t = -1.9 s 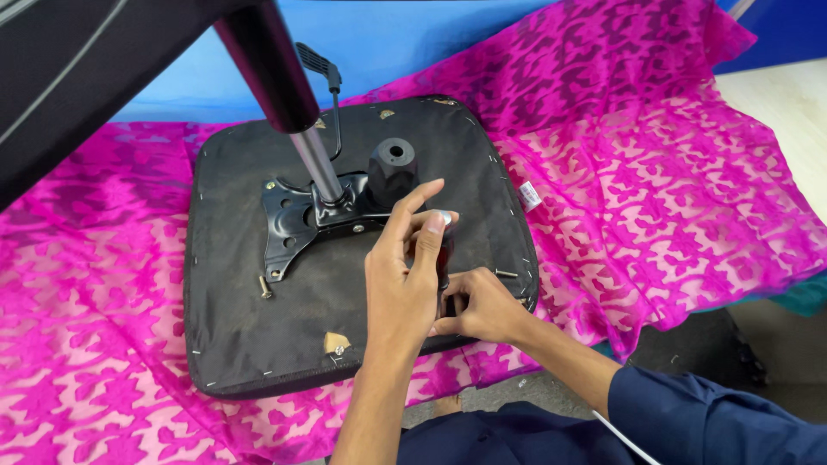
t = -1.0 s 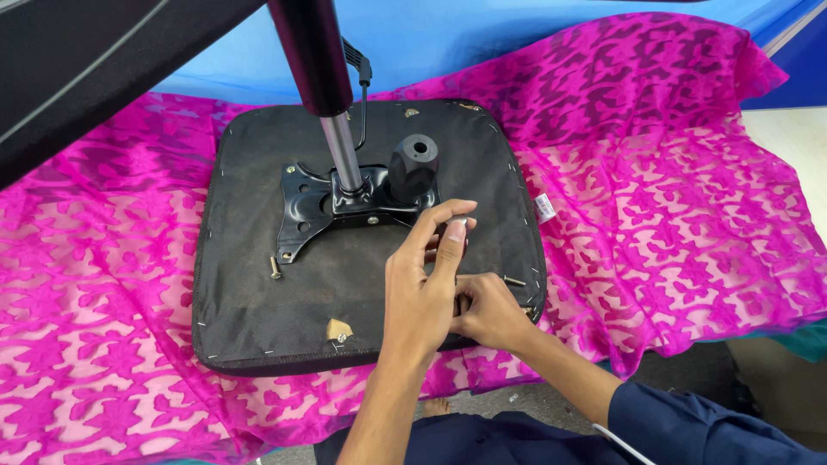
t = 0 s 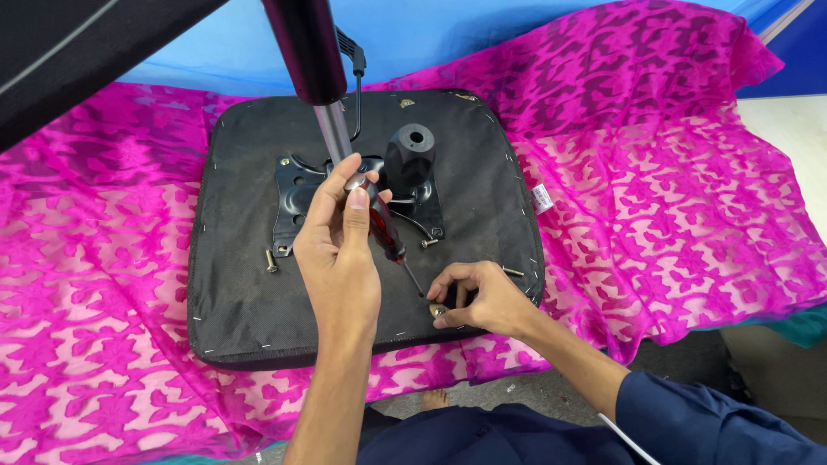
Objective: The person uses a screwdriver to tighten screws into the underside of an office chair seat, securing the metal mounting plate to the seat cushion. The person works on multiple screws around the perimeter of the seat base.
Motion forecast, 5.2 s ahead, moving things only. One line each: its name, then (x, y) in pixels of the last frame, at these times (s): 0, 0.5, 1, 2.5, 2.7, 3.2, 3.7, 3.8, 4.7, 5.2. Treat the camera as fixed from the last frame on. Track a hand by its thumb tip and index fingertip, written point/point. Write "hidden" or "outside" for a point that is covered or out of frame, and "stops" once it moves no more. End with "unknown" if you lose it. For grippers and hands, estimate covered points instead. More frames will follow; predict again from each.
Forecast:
red and black screwdriver: (385, 235) (390, 247) (437, 243) (460, 247) (459, 247) (455, 246) (456, 249) (457, 250) (472, 238) (541, 217)
metal screw: (513, 271) (499, 262) hidden (528, 293) stops
left hand: (357, 191)/(356, 159) (353, 212)/(356, 194) (412, 205)/(417, 190) (437, 203)/(441, 191) (436, 204)/(440, 190) (434, 207)/(437, 192) (437, 209)/(440, 194) (438, 209)/(442, 196) (449, 191)/(452, 176) (555, 187)/(560, 168)
right hand: (441, 329)/(434, 301) (489, 251)/(491, 239) (500, 275)/(508, 268) (524, 301)/(531, 294) (523, 304)/(530, 294) (533, 303)/(540, 294) (525, 307)/(545, 293) (523, 303)/(542, 285) (532, 263)/(539, 266) (530, 240)/(526, 181)

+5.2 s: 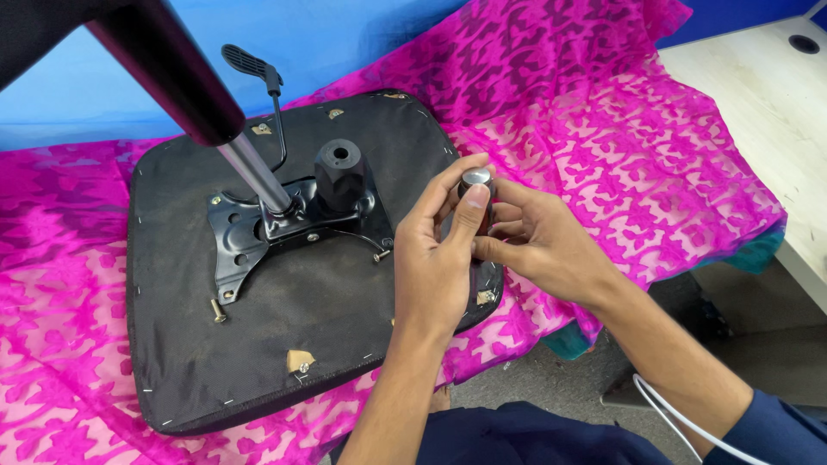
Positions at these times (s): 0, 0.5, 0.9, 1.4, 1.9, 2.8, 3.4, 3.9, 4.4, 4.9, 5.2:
red and black screwdriver: (478, 220) (542, 207) (539, 218) (518, 218) (509, 225) (554, 220) stops
metal screw: (382, 256) (382, 256) (382, 256) (382, 256) (375, 259) (369, 288) stops
left hand: (482, 190)/(487, 167) (511, 306)/(499, 281) (501, 288)/(501, 281) (413, 277)/(400, 277) (390, 261)/(368, 254) (493, 294)/(491, 283) (493, 301)/(498, 292) (505, 306)/(498, 290) (497, 299)/(498, 288) (495, 302)/(491, 293) (498, 305)/(491, 289)
right hand: (473, 244)/(459, 184) (524, 210)/(533, 185) (521, 214)/(527, 195) (502, 211)/(507, 197) (493, 218)/(496, 209) (541, 213)/(546, 205) (537, 219)/(543, 209) (534, 221)/(540, 211) (530, 223)/(537, 209) (530, 218)/(544, 193) (529, 231)/(548, 202)

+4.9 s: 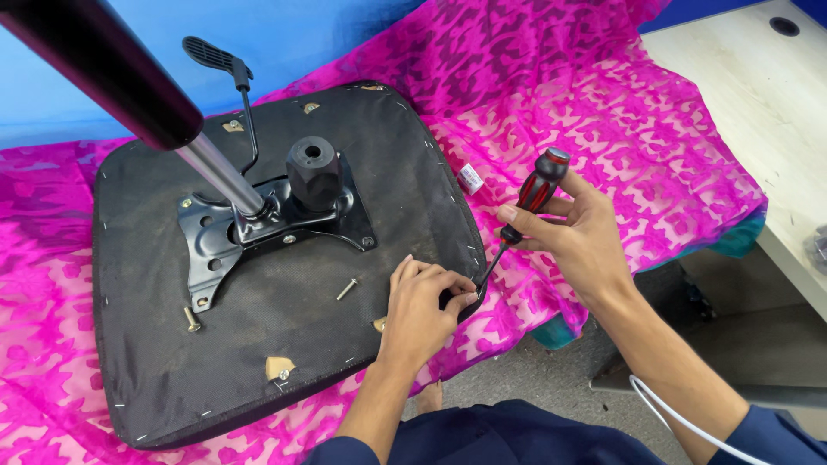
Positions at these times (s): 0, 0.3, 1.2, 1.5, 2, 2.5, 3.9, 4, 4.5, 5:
red and black screwdriver: (526, 212) (525, 217) (518, 230) (513, 229) (501, 237) (497, 229) (484, 239) (487, 244) (508, 249) (479, 251)
right hand: (504, 214)/(519, 187) (504, 227)/(524, 196) (501, 242)/(513, 205) (496, 242)/(509, 204) (465, 249)/(493, 224) (466, 221)/(465, 203) (475, 221)/(470, 210) (474, 237)/(478, 214) (462, 236)/(492, 228) (463, 252)/(459, 231)

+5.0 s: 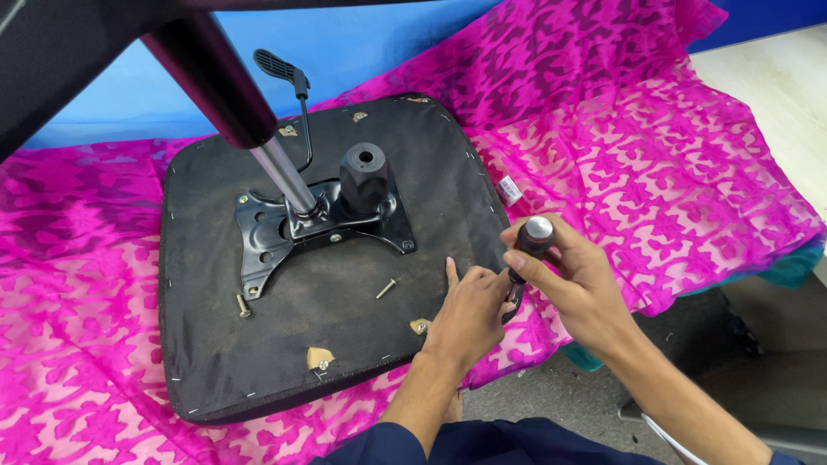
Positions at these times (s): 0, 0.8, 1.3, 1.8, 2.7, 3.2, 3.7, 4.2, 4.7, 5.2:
red and black screwdriver: (526, 257) (541, 250) (528, 246) (525, 249) (517, 245) (550, 253) (532, 245) (551, 265) (527, 249) (554, 247)
left hand: (507, 306)/(510, 289) (513, 308)/(515, 304) (500, 309)/(517, 300) (525, 306)/(512, 298) (510, 307)/(518, 294) (518, 312)/(512, 294) (514, 308)/(509, 295) (515, 309)/(510, 297) (512, 311)/(507, 293) (515, 319)/(508, 280)
right hand: (510, 257)/(506, 237) (501, 238)/(521, 241) (517, 233)/(510, 228) (506, 245)/(518, 228) (505, 235)/(495, 224) (508, 233)/(539, 236) (527, 229)/(513, 210) (512, 252)/(549, 241) (511, 241)/(507, 227) (514, 227)/(542, 225)

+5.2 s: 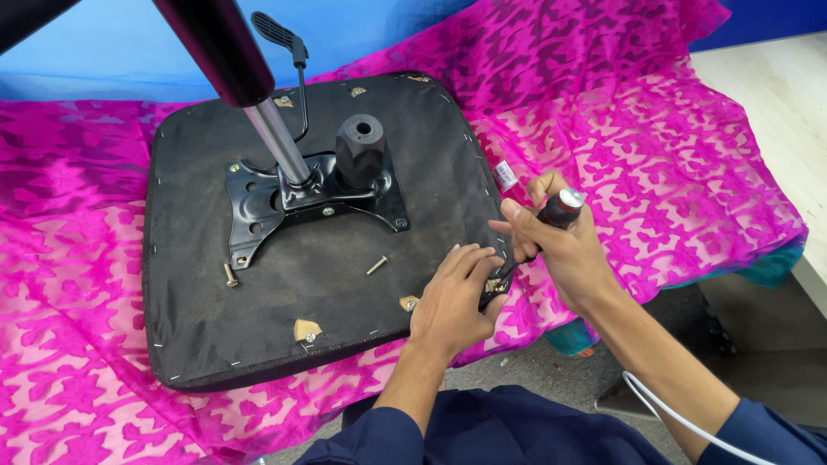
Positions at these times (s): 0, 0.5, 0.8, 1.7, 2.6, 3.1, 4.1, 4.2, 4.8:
red and black screwdriver: (545, 227) (507, 237) (520, 245) (536, 229) (515, 245) (517, 247) (528, 245) (522, 241) (514, 252)
metal screw: (495, 283) (493, 285) (495, 285) (492, 284) (479, 277) (501, 287) stops
left hand: (503, 300)/(498, 262) (503, 296)/(497, 266) (503, 294)/(497, 264) (497, 292)/(493, 283) (478, 281)/(476, 272) (496, 290)/(496, 280) (509, 292)/(503, 281) stops
right hand: (507, 206)/(534, 206) (485, 249)/(491, 211) (476, 244)/(510, 226) (489, 215)/(527, 212) (476, 248)/(512, 231) (482, 248)/(489, 247) (490, 242)/(493, 243) (495, 242)/(494, 232) (478, 259)/(493, 230)

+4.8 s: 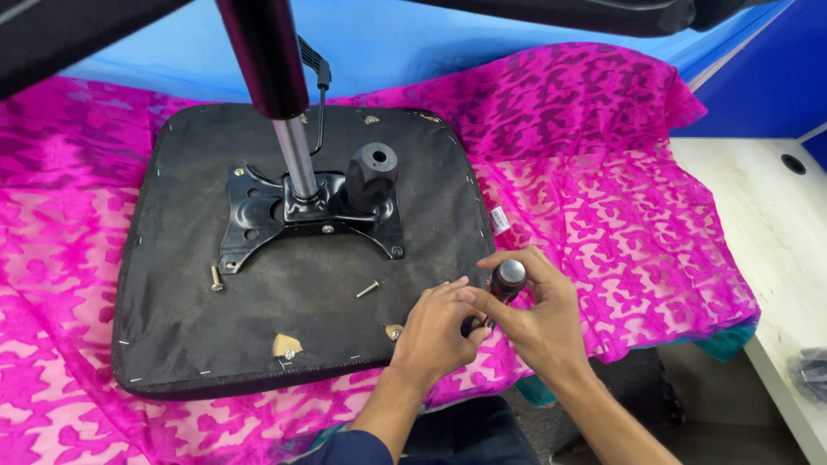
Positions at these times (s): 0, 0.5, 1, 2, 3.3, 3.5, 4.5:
red and black screwdriver: (500, 292) (525, 293) (517, 276) (512, 278) (569, 285) (561, 280) (533, 282)
right hand: (465, 294)/(482, 267) (479, 279)/(483, 252) (506, 267)/(499, 240) (487, 267)/(495, 267) (567, 265)/(585, 258) (560, 260)/(578, 255) (504, 271)/(535, 260)

